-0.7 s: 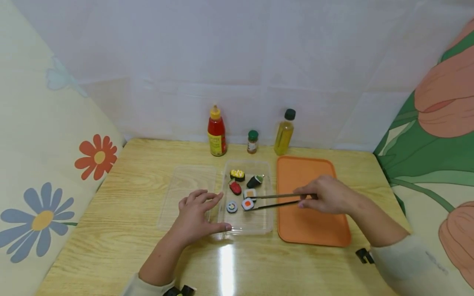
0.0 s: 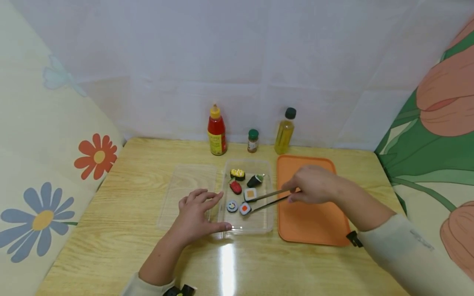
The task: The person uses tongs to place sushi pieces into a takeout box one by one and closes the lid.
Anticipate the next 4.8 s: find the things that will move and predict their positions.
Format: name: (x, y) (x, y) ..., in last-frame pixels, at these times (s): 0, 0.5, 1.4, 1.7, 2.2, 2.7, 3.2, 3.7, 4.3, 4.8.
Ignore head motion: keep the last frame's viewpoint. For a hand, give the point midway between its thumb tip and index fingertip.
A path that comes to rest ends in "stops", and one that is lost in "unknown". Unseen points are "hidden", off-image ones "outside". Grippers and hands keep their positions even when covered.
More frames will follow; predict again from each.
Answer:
metal tongs: (273, 198) (273, 197) (290, 199) (297, 202) (320, 202) (336, 202) (353, 202) (364, 204) (374, 207) (377, 211)
right hand: (268, 196) (265, 196) (287, 198) (294, 202) (316, 205) (331, 208) (347, 210) (358, 213) (369, 216) (366, 218)

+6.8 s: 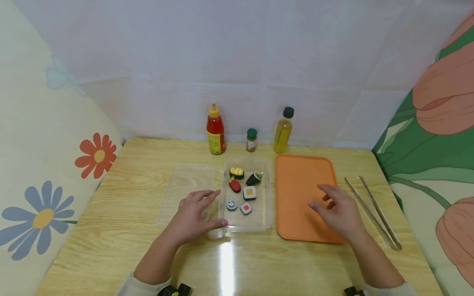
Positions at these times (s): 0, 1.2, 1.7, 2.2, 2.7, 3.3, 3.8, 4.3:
left hand: (210, 204) (169, 199) (153, 201) (149, 206) (149, 210) (151, 214) (152, 214) (146, 210)
right hand: (297, 194) (218, 195) (192, 200) (174, 212) (173, 217) (176, 218) stops

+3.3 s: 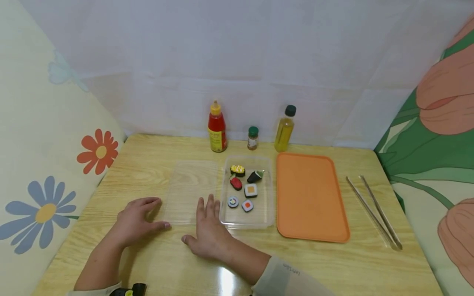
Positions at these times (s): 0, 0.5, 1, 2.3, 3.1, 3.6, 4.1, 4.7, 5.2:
clear plastic lid: (190, 192) (188, 193) (185, 194) (179, 191) (183, 189) (182, 192) (188, 187) (212, 179) (229, 179)
left hand: (152, 211) (153, 211) (147, 206) (133, 192) (142, 184) (137, 178) (142, 170) (165, 174) (185, 172)
right hand: (178, 215) (177, 215) (178, 215) (179, 210) (188, 201) (197, 193) (199, 199) (224, 186) (240, 180)

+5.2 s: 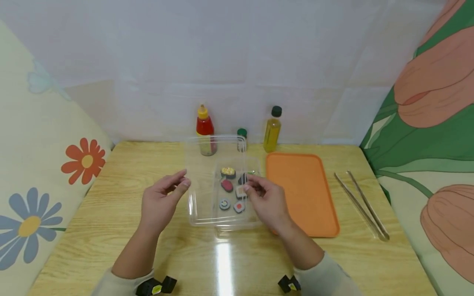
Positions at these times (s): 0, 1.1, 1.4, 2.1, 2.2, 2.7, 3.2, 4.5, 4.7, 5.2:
clear plastic lid: (218, 180) (237, 188) (237, 190) stops
left hand: (174, 175) (199, 176) (201, 178) (201, 179) (201, 180) (199, 183) (202, 197) (198, 185) (198, 176) (202, 165)
right hand: (229, 181) (245, 183) (245, 185) (245, 187) (245, 187) (245, 187) (245, 195) (248, 185) (248, 178) (245, 164)

